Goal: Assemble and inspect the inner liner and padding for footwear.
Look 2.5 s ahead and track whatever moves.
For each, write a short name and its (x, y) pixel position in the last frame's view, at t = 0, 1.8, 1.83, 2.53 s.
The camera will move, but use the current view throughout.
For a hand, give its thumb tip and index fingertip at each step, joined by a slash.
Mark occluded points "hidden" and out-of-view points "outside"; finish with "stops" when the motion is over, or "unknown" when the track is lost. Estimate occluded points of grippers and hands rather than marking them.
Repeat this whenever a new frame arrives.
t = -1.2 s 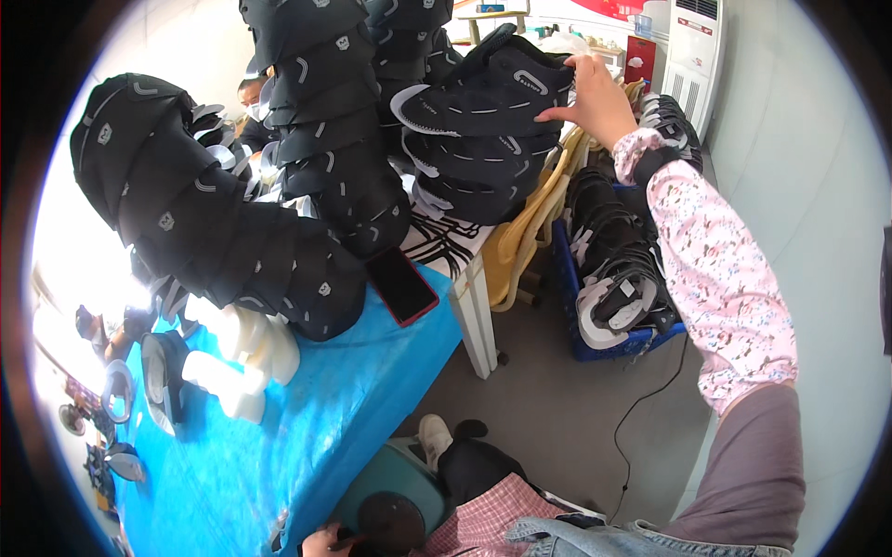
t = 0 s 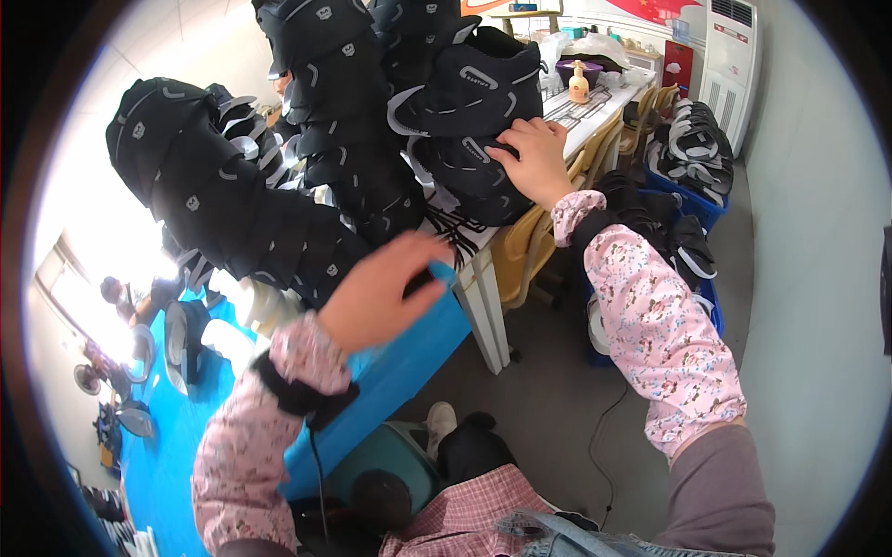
left hand: (435, 286)/(447, 252) (432, 248)/(427, 195) (411, 296)/(408, 242) (329, 473)/(333, 451)
right hand: (489, 149)/(500, 144) (499, 122)/(546, 96) (503, 119)/(548, 96) (491, 119)/(533, 104)

